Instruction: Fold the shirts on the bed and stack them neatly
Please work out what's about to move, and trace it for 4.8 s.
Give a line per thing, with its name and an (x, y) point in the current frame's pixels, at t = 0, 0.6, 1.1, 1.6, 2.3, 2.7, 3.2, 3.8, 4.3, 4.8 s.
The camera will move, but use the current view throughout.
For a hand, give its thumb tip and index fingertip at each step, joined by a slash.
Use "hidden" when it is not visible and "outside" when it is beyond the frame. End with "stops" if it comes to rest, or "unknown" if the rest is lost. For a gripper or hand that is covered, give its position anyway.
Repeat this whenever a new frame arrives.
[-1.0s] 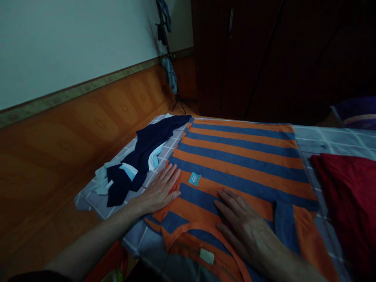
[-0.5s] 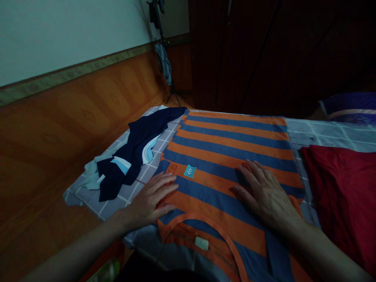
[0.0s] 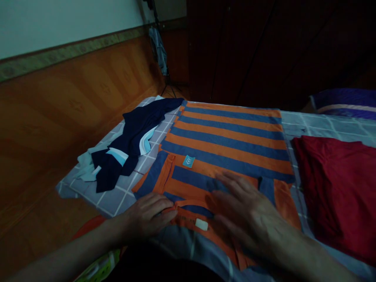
orange and blue striped T-shirt: (223, 163) (223, 163) (222, 164) (222, 165) (213, 163) (213, 164) (214, 164) (215, 163) (214, 154) (214, 152)
left hand: (166, 217)/(176, 217) (169, 224)/(172, 219) (165, 214)/(168, 217) (160, 231)/(159, 231) unknown
right hand: (218, 213)/(212, 194) (208, 227)/(203, 227) (214, 233)/(208, 229) (214, 237)/(209, 234) (281, 271)/(262, 236) (307, 265)/(273, 241) unknown

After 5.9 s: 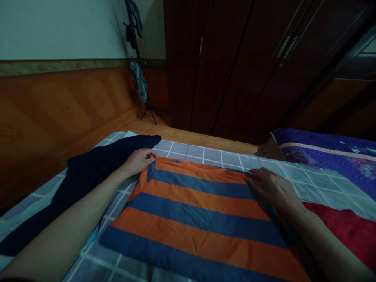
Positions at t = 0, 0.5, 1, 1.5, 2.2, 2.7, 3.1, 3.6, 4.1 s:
left hand: (156, 158)/(158, 157) (174, 178)/(180, 165) (176, 183)/(182, 165) (190, 231)/(200, 201) (186, 240)/(197, 197) (185, 245)/(197, 196) (184, 222)/(192, 185) (164, 167)/(164, 153) (185, 240)/(189, 197)
right hand: (246, 177)/(248, 174) (230, 188)/(228, 171) (231, 186)/(230, 169) (191, 218)/(194, 189) (217, 237)/(226, 209) (205, 196)/(213, 179) (205, 191)/(216, 175) stops

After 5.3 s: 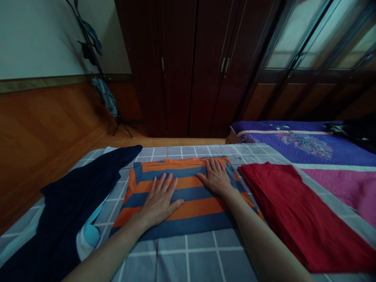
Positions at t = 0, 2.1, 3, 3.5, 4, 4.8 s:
orange and blue striped T-shirt: (185, 196) (156, 198) (147, 196) (146, 196) (141, 197) (147, 194)
left hand: (183, 201)/(177, 180) (119, 174)/(124, 172) (124, 191)/(132, 176) (125, 190)/(134, 176) (126, 188)/(130, 171) (130, 234)/(130, 233)
right hand: (196, 174)/(206, 161) (176, 169)/(178, 165) (124, 232)/(111, 219) (125, 242)/(110, 234) (134, 235)/(122, 230) (184, 227)/(176, 228)

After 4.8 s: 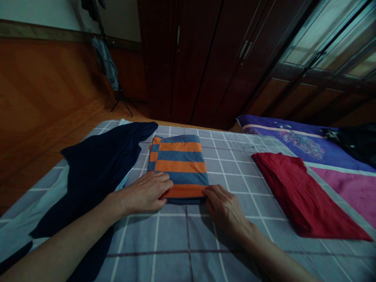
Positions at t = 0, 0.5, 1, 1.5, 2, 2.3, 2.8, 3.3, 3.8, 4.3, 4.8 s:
left hand: (163, 199)/(164, 198) (160, 196)/(161, 202) (177, 182)/(181, 176) (178, 195)/(176, 168) (179, 196)/(176, 168) (179, 197)/(177, 169) (179, 197)/(177, 168) (179, 197)/(178, 168) (179, 196)/(177, 168) (178, 196)/(176, 168) (158, 166)/(150, 157)
right hand: (211, 198)/(203, 198) (213, 200)/(206, 201) (204, 196)/(204, 200) (188, 180)/(187, 169) (177, 158)/(184, 144) (178, 151)/(184, 140) (166, 147)/(172, 136) (152, 143)/(161, 134) (185, 145)/(193, 135) (202, 193)/(203, 175) (206, 189)/(212, 192)

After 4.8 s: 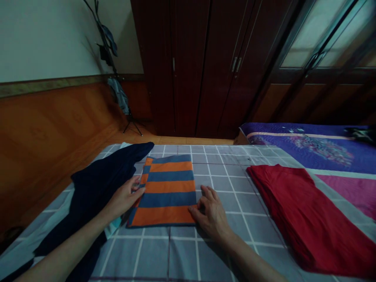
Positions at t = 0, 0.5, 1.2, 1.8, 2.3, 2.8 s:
orange and blue striped T-shirt: (167, 190) (169, 188) (171, 186) (197, 204) (375, 271) outside
left hand: (145, 186)/(142, 176) (145, 205)/(140, 202) (150, 204)/(145, 201) unknown
right hand: (192, 208)/(198, 211) (194, 213)/(199, 214) (198, 201)/(204, 209) (222, 217)/(213, 207) outside/(370, 235) unknown

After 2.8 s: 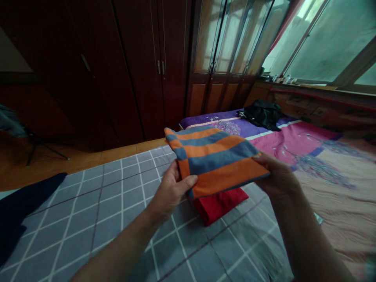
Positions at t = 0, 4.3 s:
orange and blue striped T-shirt: (214, 159) (154, 180)
left hand: (200, 177)/(193, 158) (70, 276)/outside

